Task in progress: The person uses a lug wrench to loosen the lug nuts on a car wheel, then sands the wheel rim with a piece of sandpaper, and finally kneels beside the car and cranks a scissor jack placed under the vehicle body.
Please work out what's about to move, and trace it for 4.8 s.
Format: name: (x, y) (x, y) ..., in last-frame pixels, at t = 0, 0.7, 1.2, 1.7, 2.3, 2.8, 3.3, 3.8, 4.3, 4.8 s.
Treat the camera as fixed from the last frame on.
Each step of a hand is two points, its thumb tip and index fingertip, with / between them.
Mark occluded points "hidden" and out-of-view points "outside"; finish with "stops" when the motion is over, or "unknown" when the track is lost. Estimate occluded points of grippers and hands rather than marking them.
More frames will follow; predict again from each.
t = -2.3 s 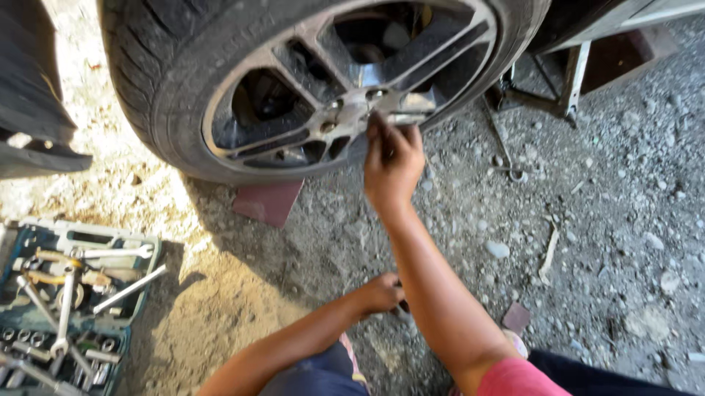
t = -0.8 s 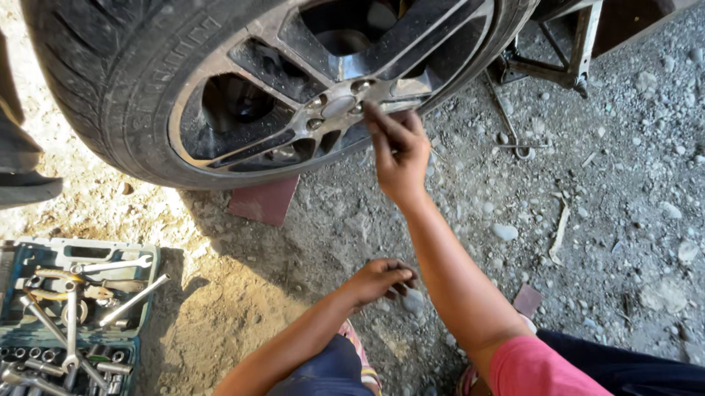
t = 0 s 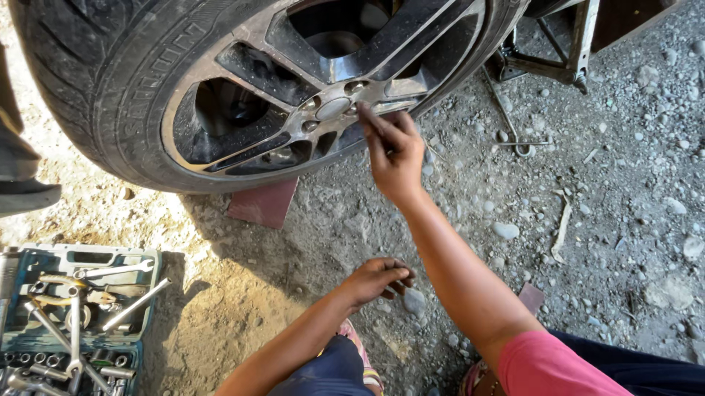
small folded piece of maroon sandpaper: (368, 119) (380, 119) (364, 110) (360, 113) (364, 107) (386, 113) (359, 105) (379, 121) (372, 134) (362, 126)
right hand: (358, 126)/(354, 104) (375, 124)/(371, 108) (362, 116)/(360, 92) (364, 121)/(355, 98) (357, 108)/(355, 94) (386, 116)/(381, 98) (354, 113)/(352, 93) (375, 128)/(372, 112) (368, 139)/(370, 121) (356, 140)/(358, 116)

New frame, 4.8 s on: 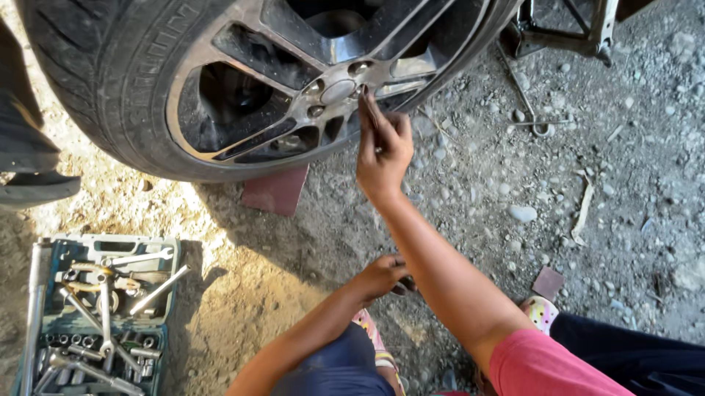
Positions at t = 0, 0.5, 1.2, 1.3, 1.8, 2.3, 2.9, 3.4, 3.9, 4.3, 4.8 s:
small folded piece of maroon sandpaper: (369, 110) (318, 140) (373, 124) (365, 109) (365, 109) (369, 118) (371, 109) (364, 119) (359, 111) (355, 109) (334, 134)
right hand: (364, 124)/(365, 100) (321, 137)/(321, 135) (367, 129)/(371, 110) (366, 122)/(364, 100) (363, 123)/(356, 100) (364, 136)/(358, 98) (378, 111)/(364, 110) (362, 131)/(361, 101) (375, 116)/(370, 98) (373, 117)/(362, 98) (327, 146)/(317, 132)

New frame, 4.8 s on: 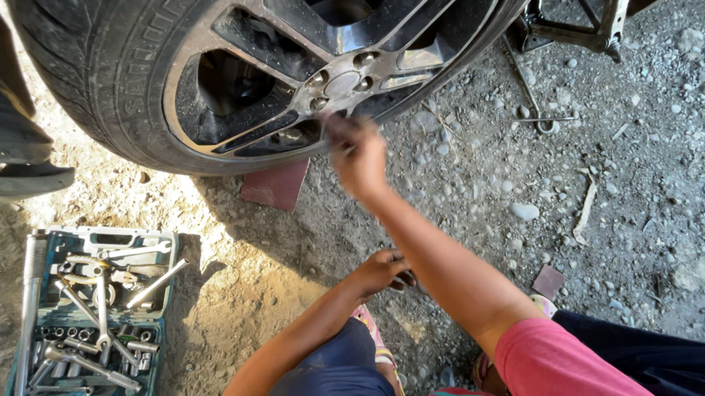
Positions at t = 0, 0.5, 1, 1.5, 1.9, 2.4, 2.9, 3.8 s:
small folded piece of maroon sandpaper: (336, 128) (340, 124) (324, 126) (303, 134) (298, 136) (318, 136) (325, 115) (413, 128)
left hand: (413, 264)/(419, 267) (412, 270)/(417, 263) (414, 266)/(421, 262) (416, 270)/(422, 263) (413, 271)/(418, 266) (413, 262)/(419, 264) (416, 262)/(422, 269) (334, 294)/(316, 273)
right hand: (328, 140)/(318, 126) (332, 129)/(339, 105) (323, 132)/(326, 114) (312, 149)/(305, 121) (304, 152)/(297, 128) (321, 147)/(317, 125) (342, 137)/(323, 104) (426, 133)/(427, 121)

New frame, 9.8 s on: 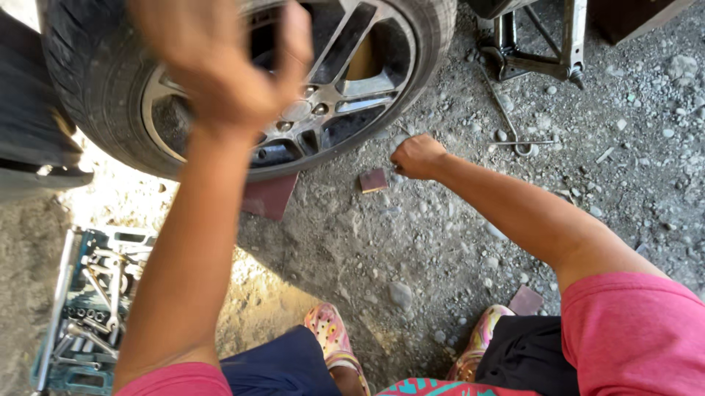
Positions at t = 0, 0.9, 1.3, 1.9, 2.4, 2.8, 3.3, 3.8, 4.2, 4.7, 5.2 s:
right hand: (400, 168)/(391, 158) (460, 134)/(444, 143) (423, 184)/(376, 160) (432, 147)/(391, 140) (486, 114)/(480, 80) (455, 117)/(461, 85) (412, 112)/(406, 98) (412, 126)/(400, 114) (461, 101)/(437, 106) (409, 139)/(412, 130) (461, 110)/(468, 79)

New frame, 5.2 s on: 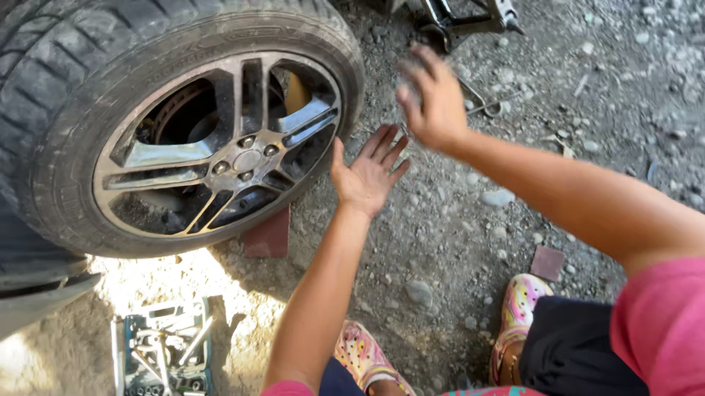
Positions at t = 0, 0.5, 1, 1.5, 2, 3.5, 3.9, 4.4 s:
small folded piece of maroon sandpaper: (353, 194) (353, 194) (353, 194) (360, 208) (358, 210) hidden hidden hidden
large maroon sandpaper sheet: (267, 235) (267, 235) (267, 235) (278, 237) (278, 237) (254, 355) hidden hidden
left hand: (336, 138)/(388, 124) (384, 203)/(427, 206) (269, 246)/(229, 245) (282, 244)/(239, 236) (283, 244)/(240, 233) (295, 347)/(291, 343) (319, 292)/(312, 285) (356, 208)/(347, 182)
right hand: (390, 109)/(387, 78) (453, 153)/(441, 128) (387, 213)/(376, 195) (370, 213)/(362, 194) (367, 197)/(367, 194) (337, 275)/(337, 271) (383, 219)/(382, 216) (532, 110)/(537, 104)

